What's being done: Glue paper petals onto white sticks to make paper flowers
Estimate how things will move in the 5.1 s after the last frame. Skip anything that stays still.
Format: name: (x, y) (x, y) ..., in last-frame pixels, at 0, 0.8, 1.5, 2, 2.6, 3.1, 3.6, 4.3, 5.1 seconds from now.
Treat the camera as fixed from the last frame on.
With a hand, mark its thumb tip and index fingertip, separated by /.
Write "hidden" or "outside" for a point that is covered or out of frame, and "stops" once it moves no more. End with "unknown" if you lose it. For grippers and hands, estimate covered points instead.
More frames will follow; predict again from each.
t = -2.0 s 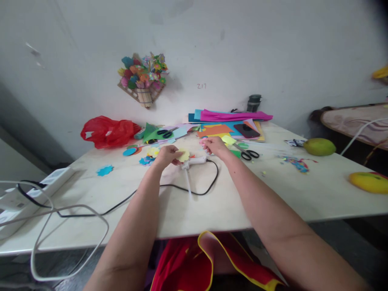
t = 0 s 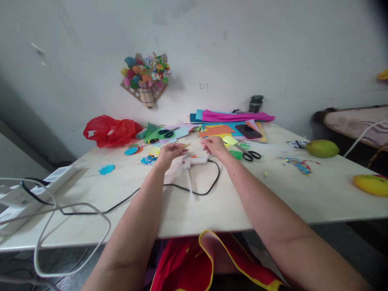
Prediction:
white hot glue gun: (196, 162) (196, 162) (196, 162) (196, 162) (196, 162) (196, 162) (196, 162) (189, 161) (203, 143)
left hand: (184, 150)/(183, 147) (184, 148)/(183, 147) (187, 151)/(185, 151) (184, 149)/(180, 150) (181, 146)/(179, 148) (180, 145)/(178, 146) (179, 145)/(177, 146) (176, 145)/(173, 144) (180, 151)/(178, 151)
right hand: (202, 140)/(203, 146) (202, 143)/(202, 145) (201, 143)/(202, 147) (207, 142)/(205, 142) (208, 144)/(208, 147) (206, 151)/(203, 151) unknown

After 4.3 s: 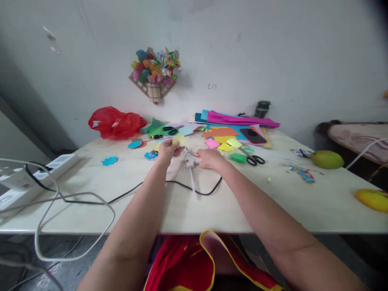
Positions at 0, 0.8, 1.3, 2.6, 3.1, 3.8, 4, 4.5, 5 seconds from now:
pale yellow paper flower cutout: (179, 141) (185, 146) (188, 151) stops
white hot glue gun: (193, 159) (209, 143) (208, 147) stops
left hand: (181, 142)/(179, 141) (185, 149)/(183, 149) (187, 152)/(185, 151) stops
right hand: (202, 163)/(197, 155) (205, 150)/(205, 148) (203, 154)/(204, 150) (204, 156)/(206, 153) stops

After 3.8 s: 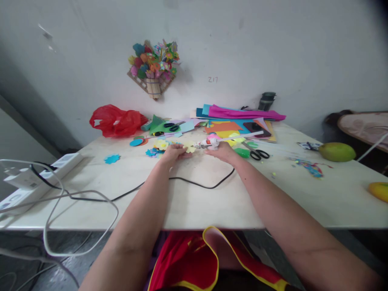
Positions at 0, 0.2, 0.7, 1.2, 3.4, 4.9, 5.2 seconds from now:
pale yellow paper flower cutout: (190, 148) (191, 148) (191, 148) (191, 148) (187, 140) (190, 140) (190, 141)
white hot glue gun: (209, 143) (209, 142) (209, 142) (210, 142) hidden (200, 158) (200, 158)

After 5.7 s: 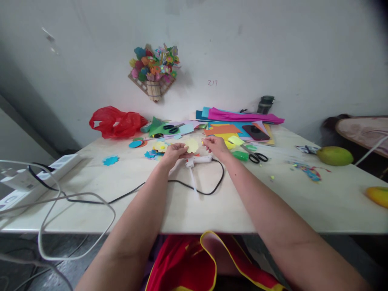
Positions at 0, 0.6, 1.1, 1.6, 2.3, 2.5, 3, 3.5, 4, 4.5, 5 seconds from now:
small yellow flower center piece: (203, 140) (202, 140) (202, 141) (200, 141) (198, 141) (199, 140) (198, 141) (196, 142) (195, 144) stops
right hand: (202, 140)/(203, 144) (203, 138)/(203, 141) (203, 139)/(203, 141) (199, 141)/(201, 140) (199, 139)/(198, 140) (200, 140)/(199, 138) (198, 143)/(197, 140) (197, 144)/(196, 143) stops

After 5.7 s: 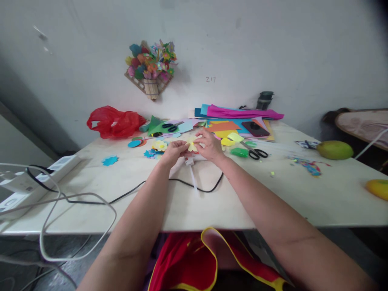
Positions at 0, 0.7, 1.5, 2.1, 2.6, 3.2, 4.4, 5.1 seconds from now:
right hand: (196, 143)/(193, 143) (195, 140)/(197, 144) (196, 138)/(201, 145) (199, 137)/(202, 143) (196, 143)/(205, 146) (197, 139)/(203, 146) (196, 141)/(207, 145) (195, 142)/(208, 145)

